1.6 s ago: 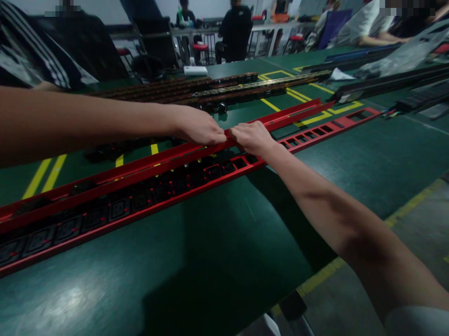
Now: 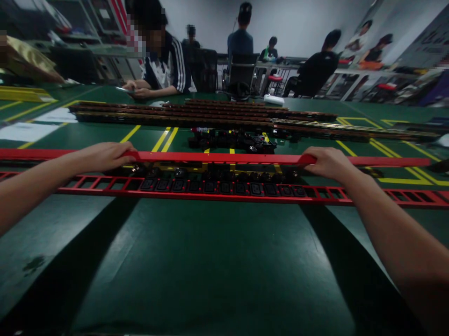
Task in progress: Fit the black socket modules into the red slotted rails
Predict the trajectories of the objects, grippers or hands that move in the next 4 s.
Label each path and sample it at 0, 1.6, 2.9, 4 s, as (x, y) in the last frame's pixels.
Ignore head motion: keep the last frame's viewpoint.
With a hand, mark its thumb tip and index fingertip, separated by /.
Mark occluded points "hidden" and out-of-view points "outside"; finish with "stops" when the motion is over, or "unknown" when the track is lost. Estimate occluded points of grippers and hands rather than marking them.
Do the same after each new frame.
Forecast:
red slotted rail: (210, 158) (212, 124) (196, 117) (207, 164)
left hand: (136, 154)/(134, 157) (129, 109)/(106, 103) (147, 112)/(129, 102) unknown
right hand: (306, 165)/(304, 162) (244, 174)/(251, 183) (138, 165)/(132, 166) (272, 177)/(269, 162)

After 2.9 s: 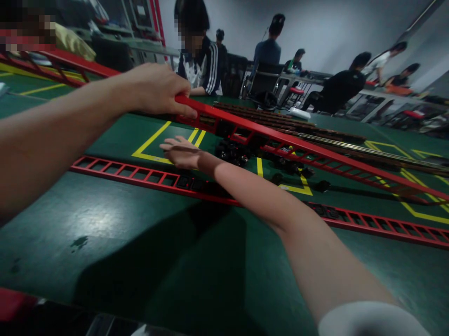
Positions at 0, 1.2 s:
red slotted rail: (239, 125) (235, 171)
right hand: (170, 161)/(163, 161) (304, 195)/(299, 179)

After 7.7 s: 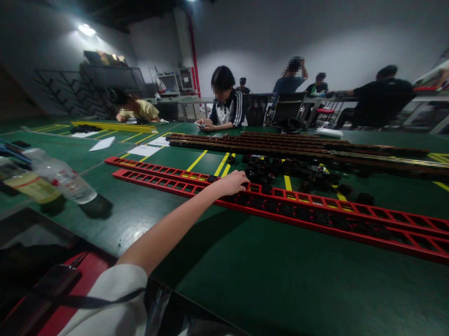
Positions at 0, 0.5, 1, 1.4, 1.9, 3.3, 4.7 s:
left hand: (246, 187)/(250, 183) (245, 188)/(250, 184) (244, 188)/(249, 185) (243, 189)/(247, 186) (243, 188)/(247, 186) (246, 190)/(247, 186) (254, 180)/(255, 173)

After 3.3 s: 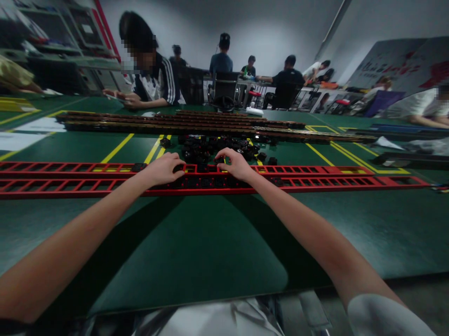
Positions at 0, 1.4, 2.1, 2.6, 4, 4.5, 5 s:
red slotted rail: (201, 169) (201, 169) (201, 169) (201, 169) (199, 172) (196, 171) (176, 168)
black socket module: hidden (186, 155) (180, 168) (186, 166) (186, 168) hidden hidden
left hand: (183, 171)/(185, 167) (191, 159)/(191, 152) (181, 174)/(188, 162) (193, 173)/(183, 166) (188, 174)/(192, 166) (175, 177)/(179, 170) (161, 176)/(168, 166)
right hand: (219, 165)/(217, 160) (214, 171)/(210, 171) (215, 170)/(210, 170) (215, 170)/(211, 169) (227, 171)/(223, 161) (254, 175)/(249, 169) (243, 175)/(240, 167)

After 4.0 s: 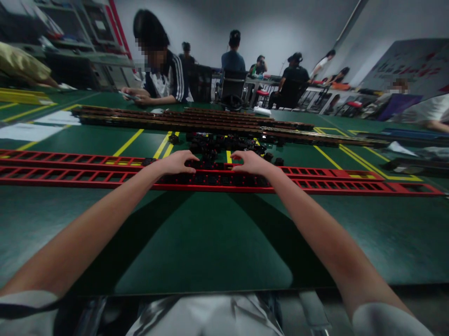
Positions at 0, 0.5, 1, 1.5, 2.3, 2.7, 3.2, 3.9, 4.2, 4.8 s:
red slotted rail: (206, 169) (202, 168) (183, 164) (180, 164) (174, 163) (173, 163) stops
black socket module: (279, 162) (279, 162) (279, 162) (279, 162) (279, 162) (276, 158) (246, 144) (192, 160) stops
left hand: (194, 170)/(198, 163) (182, 172)/(185, 166) (169, 170)/(176, 161) (150, 169)/(156, 161) (192, 165)/(194, 161) (188, 165)/(191, 161) (188, 166)/(190, 161) (189, 166)/(191, 158) (177, 150)/(180, 150) (186, 159)/(188, 158)
right hand: (233, 169)/(229, 159) (259, 174)/(254, 168) (249, 174)/(246, 166) (243, 165)/(241, 161) (278, 156)/(279, 155) (274, 158)/(275, 156) (247, 148)/(239, 143) (197, 160)/(199, 158) (196, 162)/(200, 160) (197, 163)/(190, 154)

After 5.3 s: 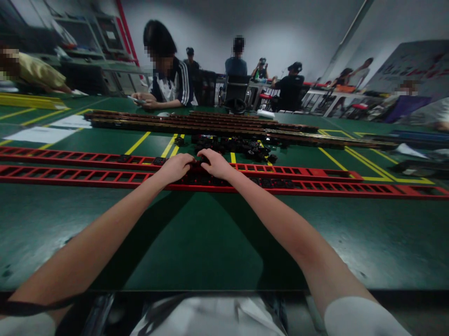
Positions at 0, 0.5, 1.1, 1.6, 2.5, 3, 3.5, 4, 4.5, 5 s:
black socket module: hidden hidden hidden hidden (245, 154) (211, 156) (208, 158) (205, 163) stops
left hand: (189, 165)/(196, 164) (189, 164)/(196, 164) (191, 164)/(197, 162) (192, 165)/(197, 162) (201, 165)/(202, 161) stops
right hand: (203, 164)/(196, 159) (202, 165)/(199, 160) (202, 165)/(200, 163) (202, 165)/(199, 165) (245, 159)/(242, 156) (215, 160)/(208, 155) (218, 161)/(209, 154) (209, 166)/(214, 161) (209, 167)/(211, 163) (208, 168)/(211, 166)

